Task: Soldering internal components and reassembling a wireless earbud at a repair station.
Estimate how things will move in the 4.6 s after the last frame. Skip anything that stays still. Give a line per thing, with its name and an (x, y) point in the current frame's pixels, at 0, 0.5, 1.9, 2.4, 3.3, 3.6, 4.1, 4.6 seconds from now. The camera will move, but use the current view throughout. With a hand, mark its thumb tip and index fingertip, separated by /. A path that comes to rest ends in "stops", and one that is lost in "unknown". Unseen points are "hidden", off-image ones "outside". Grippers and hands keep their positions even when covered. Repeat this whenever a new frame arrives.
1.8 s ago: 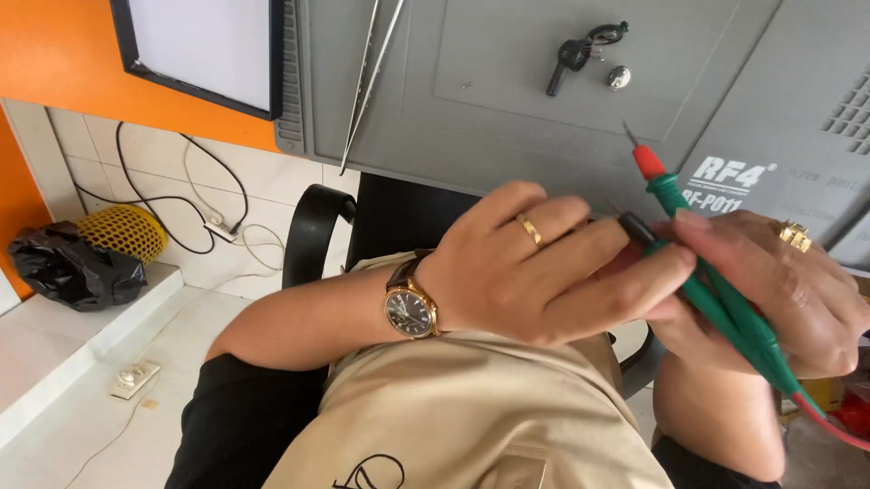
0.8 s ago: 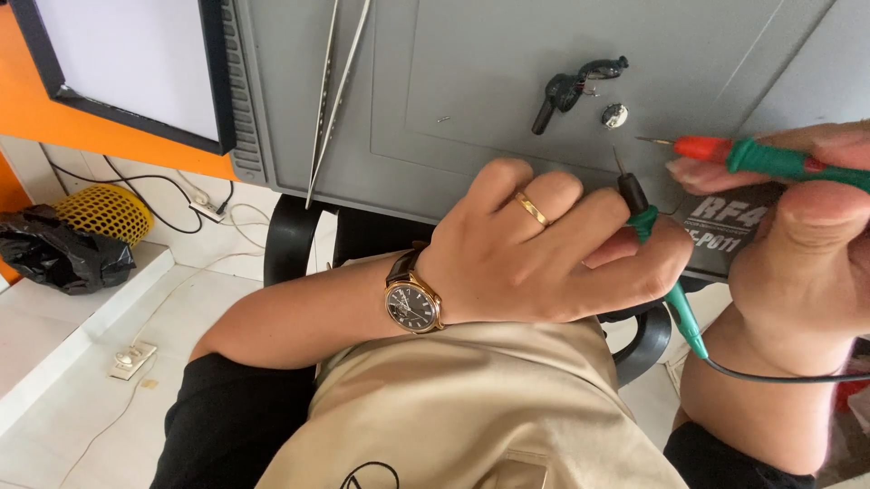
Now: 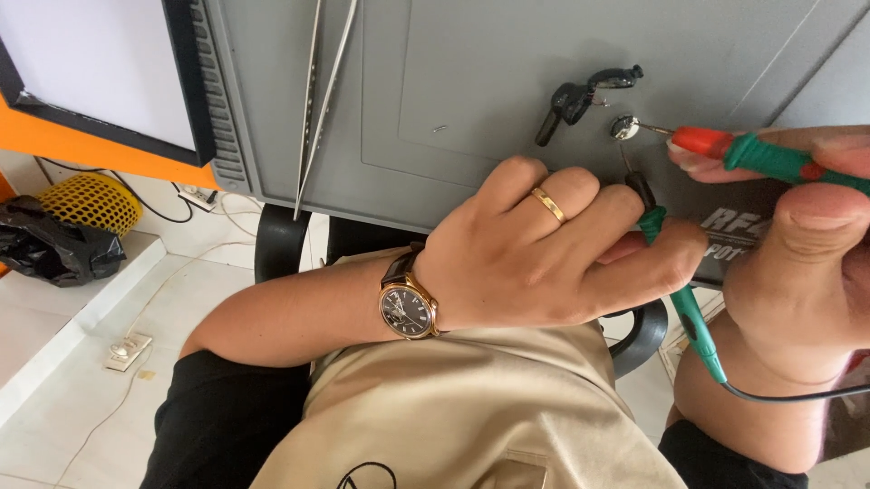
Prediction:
green multimeter probe with red tip: (775, 160) (770, 159) (862, 178) outside (832, 206) (833, 205) (833, 213) (852, 220)
green multimeter probe with black tip: (674, 276) (671, 275) (654, 271) (758, 363) hidden hidden (842, 25) outside
left hand: (671, 240)/(656, 231) (656, 236)/(648, 235) (619, 216)/(644, 215) (684, 261)/(694, 272) (773, 70)/(706, 54) (787, 60)/(713, 60) (806, 70)/(719, 88) (800, 63)/(790, 42)
right hand: (832, 195)/(812, 152) (820, 191)/(805, 149) (781, 180)/(794, 145) outside/(857, 165) (802, 187)/(792, 152) (792, 189)/(795, 159) (779, 189)/(789, 153) (779, 193)/(773, 153)

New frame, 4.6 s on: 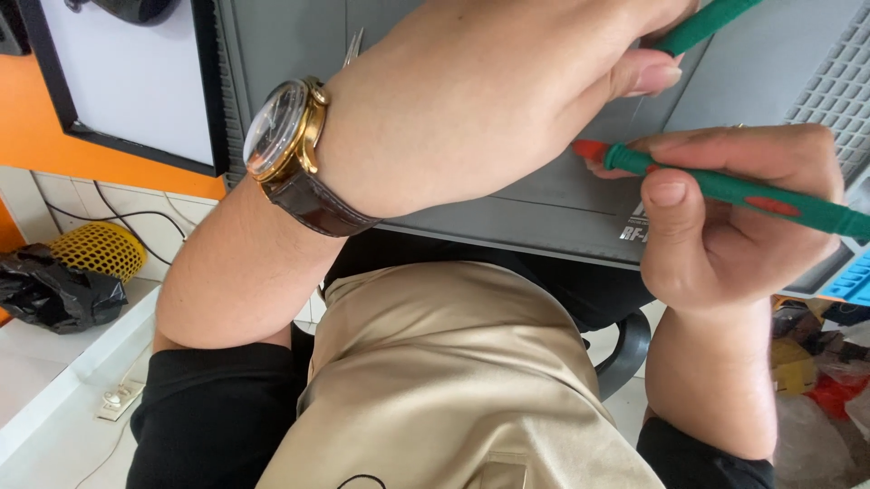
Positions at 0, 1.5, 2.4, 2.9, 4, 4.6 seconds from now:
green multimeter probe with red tip: (727, 189) (693, 175) (693, 167) (741, 178) (707, 170) (753, 171)
green multimeter probe with black tip: (707, 23) outside outside outside outside (842, 6)
left hand: (653, 72)/(639, 57) (615, 73)/(603, 82) (636, 65)/(631, 72) (622, 65)/(595, 69) (613, 71)/(583, 80) (672, 108)/(607, 110)
right hand: (667, 170)/(670, 147) (636, 170)/(646, 152) (636, 162)/(646, 145) (661, 158)/(661, 146) (651, 163)/(652, 147) (668, 151)/(679, 142)

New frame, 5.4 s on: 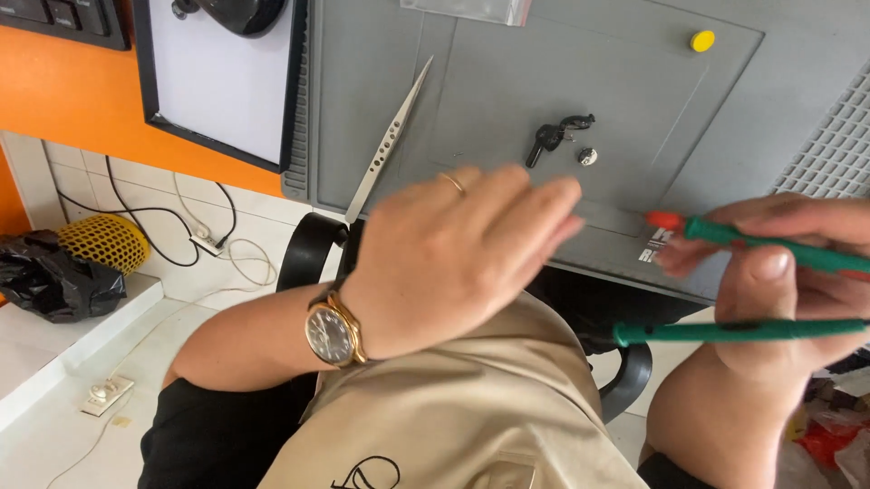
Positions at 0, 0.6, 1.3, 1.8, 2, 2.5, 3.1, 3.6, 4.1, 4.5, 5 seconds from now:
green multimeter probe with red tip: (775, 247) (625, 311) hidden hidden hidden hidden hidden hidden hidden hidden hidden
green multimeter probe with black tip: (741, 331) (624, 324) hidden hidden hidden hidden hidden hidden hidden hidden hidden
opened black wireless earbud: (555, 134) (570, 147) (600, 158) (605, 141) (603, 136) (604, 155) (611, 194) (604, 140) (606, 138) (599, 141) (599, 136)
left hand: (584, 224)/(560, 201) (551, 153)/(547, 138) (580, 129)/(578, 151) (571, 102)/(580, 140) (578, 106)/(573, 138) (592, 143)/(602, 137) (627, 245)/(649, 165) (590, 119)/(603, 118) (568, 128)/(589, 122) (571, 135)/(596, 111) (568, 124)/(579, 119)
right hand: (768, 248)/(753, 227) (716, 349)/(665, 333) (674, 272)/(662, 271) (636, 121)/(625, 122) (627, 125)/(630, 132) (634, 175)/(638, 137) (660, 193)/(665, 179) (641, 128)/(630, 131) (646, 136)/(635, 125) (674, 160)/(661, 151) (674, 157)/(661, 146)

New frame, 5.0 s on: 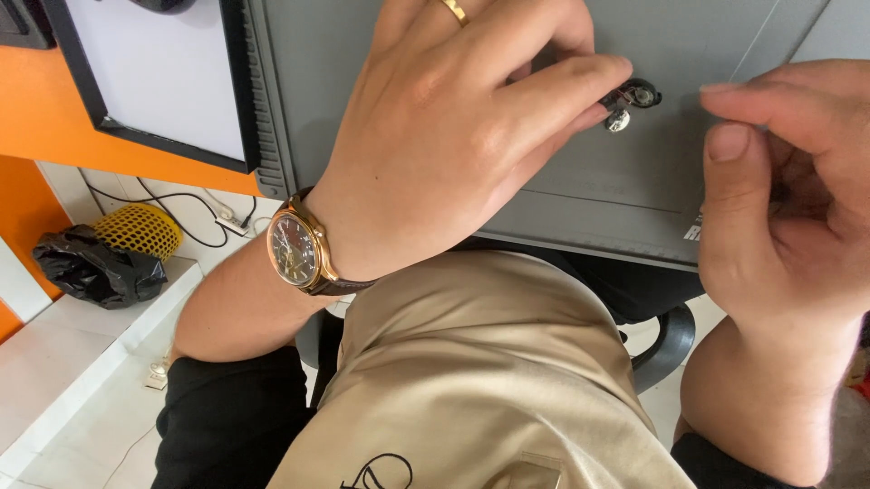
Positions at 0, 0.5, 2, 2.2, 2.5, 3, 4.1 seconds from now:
opened black wireless earbud: (628, 95) (608, 96) stops
metal tweezers: hidden hidden (372, 113) (356, 148) (359, 210) (401, 250) (496, 219)
left hand: (585, 83)/(600, 77) (556, 90)/(570, 40) (300, 103)/(413, 106) (297, 92)/(349, 135) (400, 221)/(332, 188) (437, 224)/(454, 191) (528, 170)/(550, 166)
right hand: (732, 113)/(714, 98) (748, 135)/(735, 121) unknown

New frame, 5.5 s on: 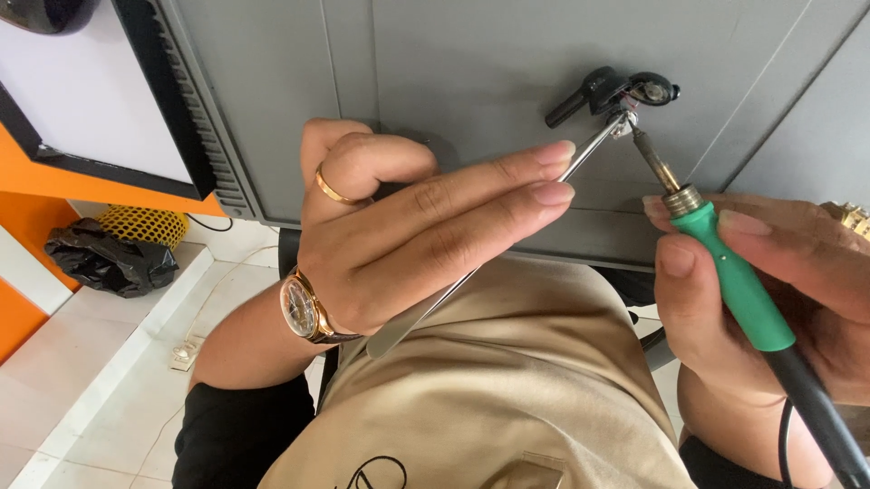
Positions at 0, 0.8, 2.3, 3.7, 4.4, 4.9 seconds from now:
opened black wireless earbud: (614, 90) (614, 90) (614, 90) (614, 90) (614, 90) (607, 120)
small silver button battery: (623, 124) (625, 122) (620, 124) (621, 126) (619, 129) (617, 145)
metal tweezers: (489, 244) (489, 248) (493, 247) (480, 266) (495, 261) (491, 279)
green-handled soldering iron: (741, 283) (744, 280) (747, 281) (790, 287) (789, 312) (819, 296)
left hand: (509, 184)/(559, 179) (509, 186)/(555, 179) (503, 180)/(559, 183) (511, 204)/(540, 200) (524, 190)/(565, 195) (531, 217)/(554, 224)
right hand: (673, 241)/(737, 230) (677, 235)/(740, 229) (681, 228)/(745, 226) (757, 250)/(791, 236) (759, 289)/(793, 263) (772, 306)/(780, 225)

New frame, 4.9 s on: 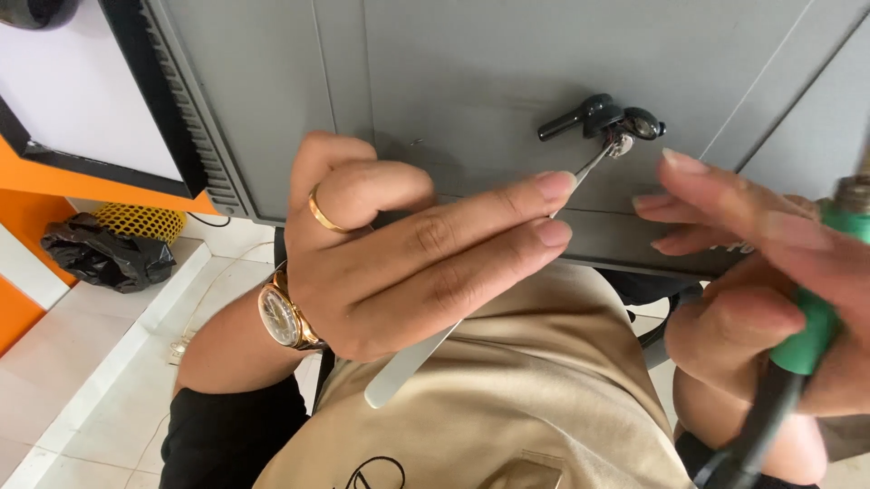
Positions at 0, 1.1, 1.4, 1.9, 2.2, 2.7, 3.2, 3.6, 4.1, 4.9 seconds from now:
opened black wireless earbud: (609, 118) (608, 151) (609, 151) (606, 155) (610, 158) (606, 162) (609, 162) (611, 164) (610, 167) (603, 171)
small silver button battery: (618, 144) (621, 158) (624, 158) (630, 162) (634, 161) (627, 165) stops
metal tweezers: (489, 278) (513, 292) (515, 290) (503, 290) (500, 283) (492, 288) (493, 290) (495, 297) (503, 298) (509, 300)
green-handled soldering iron: (820, 299) (759, 259) (768, 257) (798, 337) (776, 308) (769, 300) (765, 294) (763, 289) (770, 287) (763, 277)
left hand: (530, 216)/(554, 224) (541, 247)/(558, 249) (544, 244)/(557, 248) (544, 251)/(559, 248) (542, 245)/(560, 239) (539, 243)/(554, 238) (543, 248)/(555, 240) (543, 250)/(552, 245) (541, 251)/(551, 249) (541, 256)/(560, 253)
right hand: (772, 308)/(782, 226) (637, 151)/(671, 200) (641, 164)/(683, 190) (719, 261)/(727, 238) (631, 197)/(674, 244) (651, 177)/(688, 238) (647, 169)/(685, 236) (643, 170)/(677, 226) (688, 172)/(664, 219) (653, 161)/(674, 207)

